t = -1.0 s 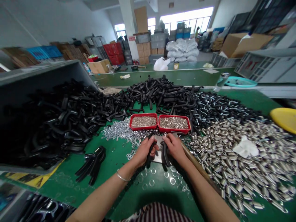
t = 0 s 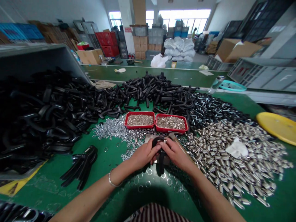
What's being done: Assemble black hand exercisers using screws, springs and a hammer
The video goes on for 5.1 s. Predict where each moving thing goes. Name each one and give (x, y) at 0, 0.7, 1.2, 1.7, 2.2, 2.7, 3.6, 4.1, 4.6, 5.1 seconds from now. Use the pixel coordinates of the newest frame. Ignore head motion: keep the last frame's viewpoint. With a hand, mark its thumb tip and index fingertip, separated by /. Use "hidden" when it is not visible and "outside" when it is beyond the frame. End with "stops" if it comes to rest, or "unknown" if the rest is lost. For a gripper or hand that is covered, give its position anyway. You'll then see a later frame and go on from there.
wooden-handled hammer: (191, 160) (191, 160) (191, 160) (191, 160) (191, 160) (191, 160) (185, 157) (214, 154) stops
black exerciser handle with spring: (161, 158) (155, 156) (155, 156) (154, 157) (154, 156) (158, 154) (156, 151) (151, 151) (151, 155) (150, 154)
black hooked exerciser handle: (154, 145) (149, 148) (149, 148) (153, 144) (152, 146) (153, 144) (153, 143) (153, 145) (159, 151) (158, 152)
red-handled screwdriver: hidden hidden hidden hidden hidden hidden hidden (175, 143) (173, 140) (160, 134)
left hand: (161, 148)/(160, 146) (161, 125)/(160, 125) (163, 120)/(164, 119) (155, 143)/(154, 145) (157, 147)/(156, 148) (158, 157)/(158, 146) (154, 152)/(155, 139) (153, 147)/(152, 134) (154, 152)/(154, 141) (154, 152)/(151, 144)
right hand: (161, 144)/(160, 147) (169, 122)/(170, 123) (169, 119)/(167, 120) (166, 138)/(167, 139) (162, 138)/(163, 141) (162, 141)/(163, 142) (173, 149)/(173, 149) (201, 138)/(202, 139) (173, 140)/(177, 140) (160, 134)/(162, 135)

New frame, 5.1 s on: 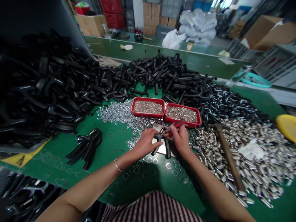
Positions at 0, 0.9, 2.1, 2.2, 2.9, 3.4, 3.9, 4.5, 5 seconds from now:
wooden-handled hammer: (228, 153) (228, 153) (228, 153) (228, 153) (228, 153) (228, 153) (228, 153) (228, 153) (233, 157)
red-handled screwdriver: (175, 126) (181, 121) hidden hidden (187, 136) stops
left hand: (162, 143)/(160, 135) (161, 145)/(159, 136) (144, 105)/(144, 107) (143, 105)/(144, 106) (164, 136)/(162, 136) (164, 137)/(161, 137) (162, 136)/(159, 137) (161, 139)/(161, 138) (164, 138)/(162, 138)
right hand: (173, 126)/(173, 127) (180, 120)/(173, 124) (155, 106)/(154, 106) (157, 104)/(156, 105) (174, 143)/(175, 143) (165, 136)/(166, 138) (164, 138)/(163, 138) (171, 145)/(163, 139) (222, 145)/(225, 140)

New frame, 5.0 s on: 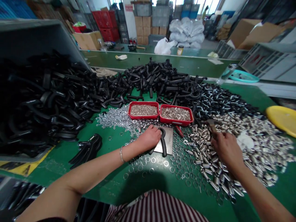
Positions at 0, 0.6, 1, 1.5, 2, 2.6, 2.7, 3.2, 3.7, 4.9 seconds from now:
wooden-handled hammer: (223, 148) (209, 156) (178, 150) (186, 153) (189, 157) (191, 157) (191, 157) (190, 158) (187, 142) (194, 141)
black exerciser handle with spring: (154, 144) (154, 143) (154, 143) (154, 143) (154, 143) (154, 143) (154, 143) (152, 143) (151, 145) (136, 147)
black hooked exerciser handle: (163, 142) (163, 143) (163, 143) (163, 143) (163, 143) (163, 143) (163, 143) (162, 144) (162, 145) (142, 145)
left hand: (159, 137)/(157, 138) (139, 112)/(139, 112) (135, 109)/(137, 109) (143, 110)/(144, 111) (158, 121)/(159, 121) (161, 126)/(160, 128) (161, 126)/(160, 128) (161, 130)/(161, 131) (159, 140)/(156, 134) (135, 142)/(134, 140)
right hand: (213, 139)/(216, 134) (199, 144)/(199, 146) (169, 143)/(172, 149) (177, 142)/(176, 148) (182, 143)/(178, 147) (182, 143)/(179, 147) (182, 143)/(179, 147) (181, 143)/(178, 148) (175, 133)/(175, 137) (187, 138)/(186, 136)

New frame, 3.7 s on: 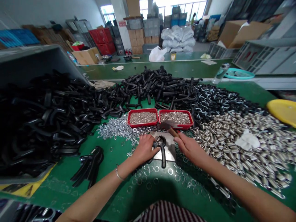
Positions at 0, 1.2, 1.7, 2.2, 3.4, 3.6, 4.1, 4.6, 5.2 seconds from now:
wooden-handled hammer: (187, 148) (195, 146) (213, 148) (232, 151) stops
black exerciser handle with spring: (153, 153) (138, 157) (80, 167) stops
black hooked exerciser handle: (163, 152) (143, 154) (90, 166) stops
black exerciser handle: hidden hidden hidden (64, 142) (117, 138) (121, 139) (131, 133) (158, 134) (159, 137)
silver coil spring: hidden hidden hidden hidden (193, 133) (185, 136) (183, 136) (174, 133) (168, 136)
left hand: (160, 148)/(156, 141) (136, 151)/(134, 150) (71, 156)/(74, 154) (67, 146)/(73, 141) (113, 140)/(115, 140) (117, 138)/(118, 139) (137, 134)/(135, 132) (164, 134)/(164, 132) (165, 138)/(167, 136)
right hand: (175, 140)/(175, 143) (188, 143)/(188, 140) unknown

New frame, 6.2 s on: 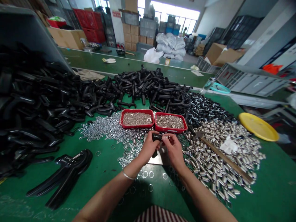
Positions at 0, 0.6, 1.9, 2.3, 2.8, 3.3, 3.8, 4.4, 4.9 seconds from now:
black exerciser handle: (156, 142) (150, 140) (156, 145) (155, 145) (158, 148) (156, 145) stops
silver coil spring: (161, 138) (150, 123) (153, 131) (152, 131) (154, 131) (156, 131) (156, 132) (160, 134) (157, 133)
adjusting screw with black knob: hidden hidden hidden (202, 123) (168, 140) (164, 140) (163, 142) (164, 145) (162, 143)
left hand: (160, 142)/(159, 134) (154, 128)/(154, 130) (159, 133)/(159, 135) (159, 132)/(159, 135) (160, 132)/(160, 135) (162, 134)/(162, 135) (160, 134)/(160, 136) (162, 136)/(163, 137) (160, 136)/(159, 139)
right hand: (166, 136)/(165, 135) (171, 149)/(171, 149) (168, 144)/(164, 137) (204, 124)/(203, 122) (174, 146)/(169, 139) (166, 142)/(163, 144) (163, 141)/(162, 152) (165, 142)/(160, 157) (162, 146)/(161, 151)

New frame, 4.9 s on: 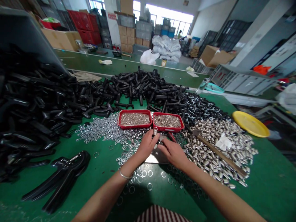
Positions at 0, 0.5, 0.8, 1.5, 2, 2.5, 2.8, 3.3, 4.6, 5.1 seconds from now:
wooden-handled hammer: (216, 151) (216, 151) (216, 151) (220, 157) (215, 164) (195, 161) (192, 159) (189, 156) (193, 155) (193, 155)
black exerciser handle: (155, 143) (153, 146) (150, 146) (150, 146) (150, 146) (151, 148) (152, 149) (150, 145) (165, 151) (166, 149)
silver coil spring: (155, 132) (160, 141) (160, 143) (160, 143) (160, 143) (160, 143) (160, 144) (158, 145) (163, 137) (161, 138)
adjusting screw with black knob: (160, 142) (156, 148) (154, 151) (154, 151) (154, 151) (154, 151) hidden hidden hidden hidden
black hooked exerciser handle: hidden hidden hidden hidden hidden hidden hidden hidden (119, 91) (157, 146)
left hand: (158, 134)/(157, 138) (161, 145)/(160, 144) (161, 122)/(161, 123) (161, 119)/(162, 119) (159, 128)/(160, 127) (155, 139)/(157, 139) (159, 149)/(159, 135) (159, 151)/(154, 135) (125, 101)/(122, 93) (163, 130)/(164, 135)
right hand: (160, 144)/(159, 150) (171, 151)/(170, 151) (203, 147)/(201, 147) (207, 145)/(207, 147) (207, 154)/(205, 153) (186, 154)/(184, 152) (186, 155)/(181, 143) (180, 148)/(174, 140) (168, 133)/(166, 138) (167, 132)/(168, 135)

